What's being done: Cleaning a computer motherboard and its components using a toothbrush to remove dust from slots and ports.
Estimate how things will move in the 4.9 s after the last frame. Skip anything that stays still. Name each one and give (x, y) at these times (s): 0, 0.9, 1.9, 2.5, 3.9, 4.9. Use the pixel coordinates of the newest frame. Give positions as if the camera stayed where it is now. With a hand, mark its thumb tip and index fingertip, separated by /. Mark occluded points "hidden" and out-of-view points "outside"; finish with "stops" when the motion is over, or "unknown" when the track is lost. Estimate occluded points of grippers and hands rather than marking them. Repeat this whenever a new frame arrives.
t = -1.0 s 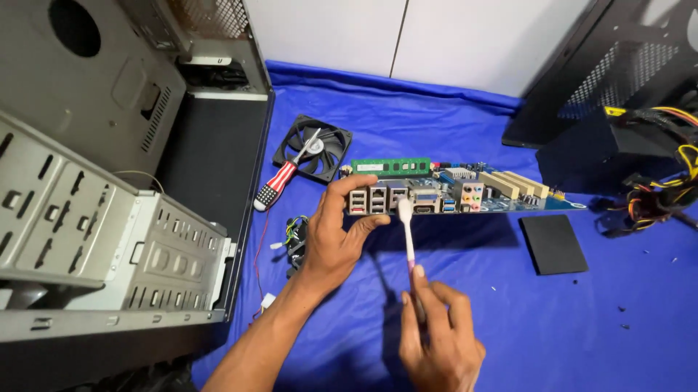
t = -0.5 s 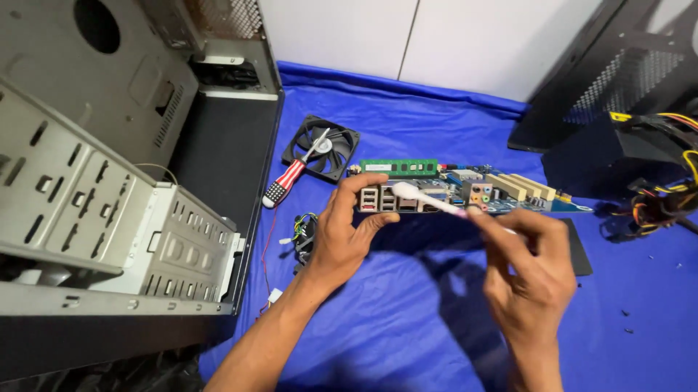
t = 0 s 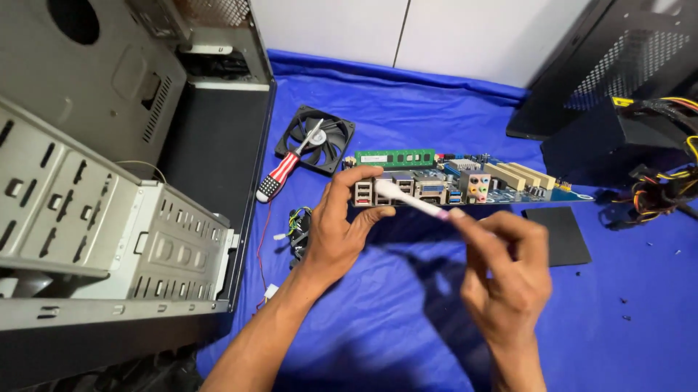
blue computer motherboard: (460, 183) (441, 211) (447, 192) stops
pink and white toothbrush: (432, 209) (560, 227) (512, 220) (505, 236) (428, 314) (447, 310)
round CPU cooler with blue label: (302, 233) (302, 233) (325, 235) (430, 207) (382, 223) (386, 232)
flat black rectangular drive: (560, 236) (575, 233) (571, 228) stops
left hand: (390, 210)/(374, 172) (399, 281)/(406, 258) (327, 275)/(335, 211) (461, 259)/(447, 161) (320, 195)/(391, 172) (324, 194)/(409, 185)
right hand: (477, 232)/(460, 214) (535, 239)/(535, 236) (525, 244)/(522, 233) (465, 241)/(482, 188) (408, 274)/(425, 226) (426, 266)/(435, 224)

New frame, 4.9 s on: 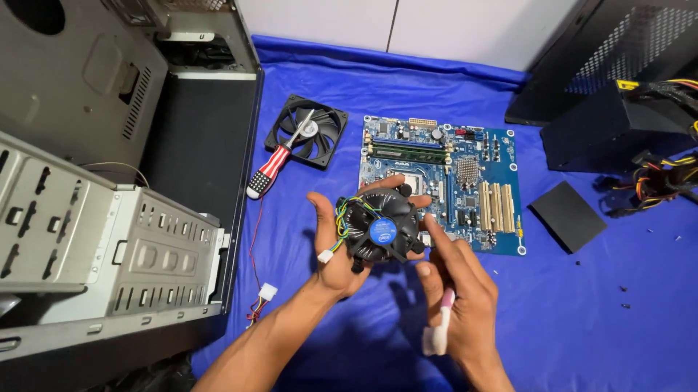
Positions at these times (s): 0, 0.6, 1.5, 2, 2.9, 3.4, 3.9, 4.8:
pink and white toothbrush: (445, 311) (424, 310) (370, 190) (470, 221) (434, 272) (544, 220) (457, 236) (464, 245)
round CPU cooler with blue label: (381, 229) (379, 225) (426, 283) (376, 219) (386, 229) (458, 233) (391, 189) (403, 211)
left hand: (314, 193)/(404, 180) (313, 194)/(399, 177) (388, 225)/(438, 222) (315, 189)/(393, 171) (324, 196)/(403, 179) (399, 248)/(406, 180) (373, 202)/(363, 170) (367, 223)/(392, 192)
right hand: (423, 266)/(431, 221) (396, 276)/(422, 216) (401, 210)/(393, 203) (451, 228)/(443, 226) (378, 286)/(428, 222) (472, 243)/(487, 194) (477, 259)/(470, 240) (481, 279)/(478, 255)

